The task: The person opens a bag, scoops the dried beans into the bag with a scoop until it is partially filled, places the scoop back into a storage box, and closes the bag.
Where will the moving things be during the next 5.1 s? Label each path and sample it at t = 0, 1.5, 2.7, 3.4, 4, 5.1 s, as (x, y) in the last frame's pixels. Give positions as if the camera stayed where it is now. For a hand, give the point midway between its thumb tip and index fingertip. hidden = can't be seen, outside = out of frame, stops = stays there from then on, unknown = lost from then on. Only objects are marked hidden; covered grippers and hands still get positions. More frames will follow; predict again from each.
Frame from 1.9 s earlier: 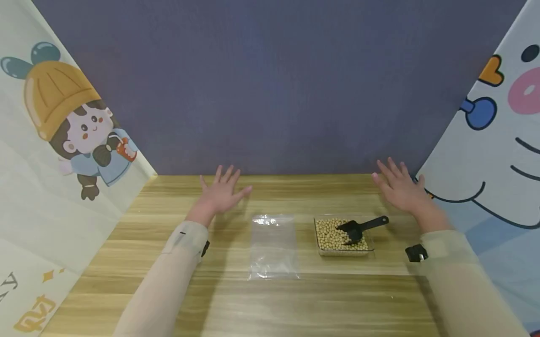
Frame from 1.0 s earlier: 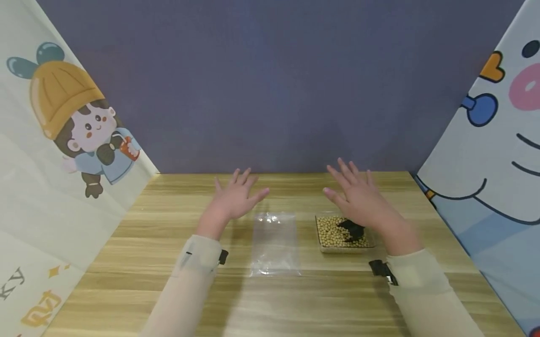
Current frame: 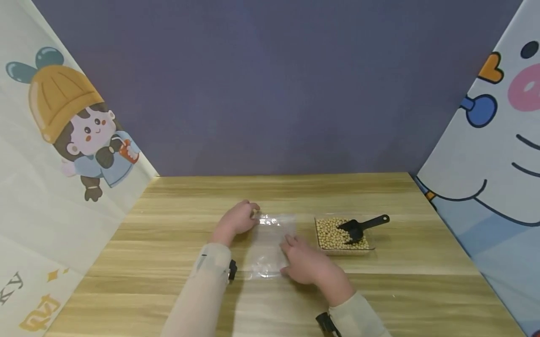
clear plastic zip bag: (273, 245) (274, 249) (280, 247) (293, 241) (293, 242) (297, 226)
left hand: (261, 216) (259, 222) (275, 210) (293, 222) (296, 230) (301, 228)
right hand: (282, 260) (285, 270) (299, 216) (299, 236) (295, 241) (305, 225)

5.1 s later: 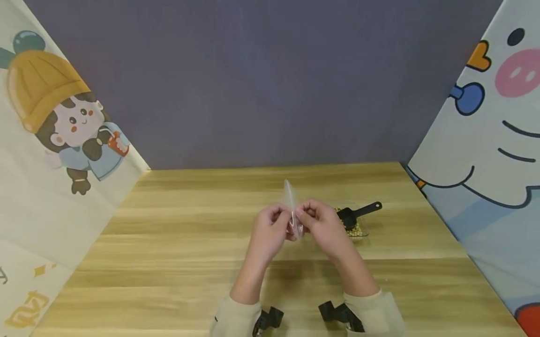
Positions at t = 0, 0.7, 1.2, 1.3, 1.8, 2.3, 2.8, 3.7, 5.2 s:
clear plastic zip bag: (292, 213) (289, 206) (280, 206) (280, 207) (283, 219) (296, 235) (299, 234) (282, 220) (286, 226)
left hand: (296, 217) (292, 216) (283, 215) (279, 216) (267, 224) (288, 235) (310, 235) (286, 209) (305, 223)
right hand: (300, 214) (308, 212) (308, 209) (309, 210) (316, 211) (303, 210) (307, 218) (303, 204) (296, 206)

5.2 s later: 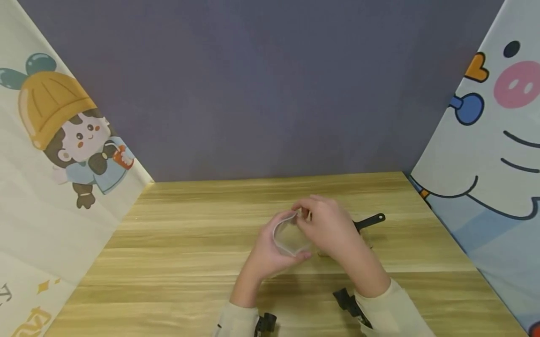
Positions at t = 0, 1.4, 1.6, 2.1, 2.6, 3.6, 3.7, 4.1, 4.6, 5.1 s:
clear plastic zip bag: (289, 238) (290, 236) (290, 237) (287, 234) (282, 229) (281, 226) (281, 226) (285, 226) stops
black plastic scoop: (365, 223) (365, 223) (365, 223) (365, 223) (356, 228) (365, 222) (364, 223) (358, 229) (348, 231) (361, 227)
left hand: (307, 234) (308, 234) (309, 235) (301, 228) (295, 220) (294, 215) (294, 215) (298, 216) (298, 213) (302, 214)
right hand: (298, 217) (296, 212) (297, 212) (314, 201) (366, 226) (384, 222) (382, 223) (374, 232) (362, 235) (378, 230)

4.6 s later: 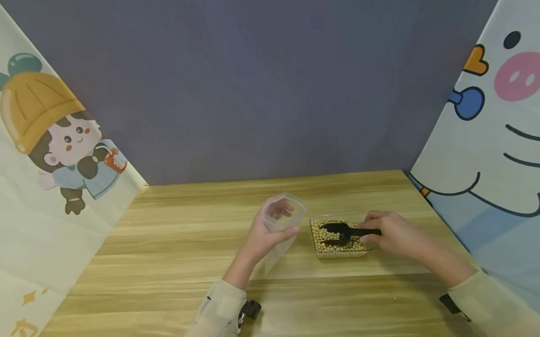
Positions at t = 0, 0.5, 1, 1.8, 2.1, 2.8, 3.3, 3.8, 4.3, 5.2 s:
black plastic scoop: (348, 232) (360, 228) (349, 194) (327, 193) (334, 190) (370, 208) (369, 216) (357, 219) (344, 225) (349, 226)
left hand: (295, 215) (299, 215) stops
right hand: (362, 236) (379, 230) (372, 197) (347, 190) (355, 188) (391, 207) (388, 218) (374, 222) (359, 229) (366, 228)

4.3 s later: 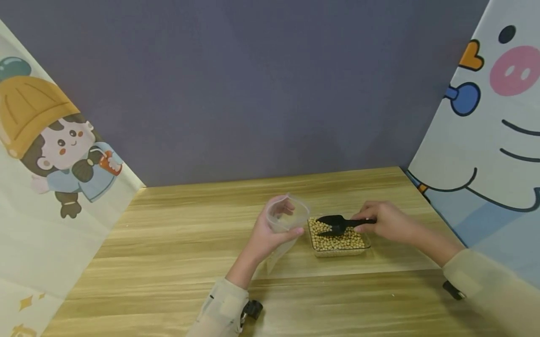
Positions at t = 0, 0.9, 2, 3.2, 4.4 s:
clear plastic zip bag: (285, 227) (287, 227) (289, 230) (295, 237) (278, 230)
black plastic scoop: (341, 224) (345, 224) (339, 188) (310, 218) (356, 200)
left hand: (298, 214) (300, 215) (304, 216) (320, 223) (289, 212)
right hand: (356, 227) (363, 226) (363, 189) (320, 220) (378, 196)

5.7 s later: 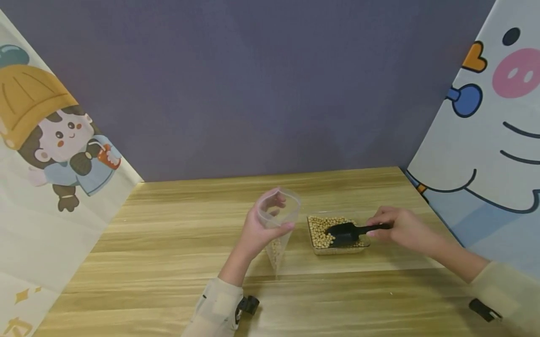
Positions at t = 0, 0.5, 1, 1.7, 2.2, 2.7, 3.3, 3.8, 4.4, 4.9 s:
black plastic scoop: (353, 232) (345, 234) (344, 234) (341, 236) (345, 232) (346, 205) (331, 171) (319, 178) (315, 180) (324, 179)
right hand: (369, 232) (361, 235) (361, 235) (358, 236) (362, 234) (368, 206) (356, 168) (342, 172) (337, 177) (348, 175)

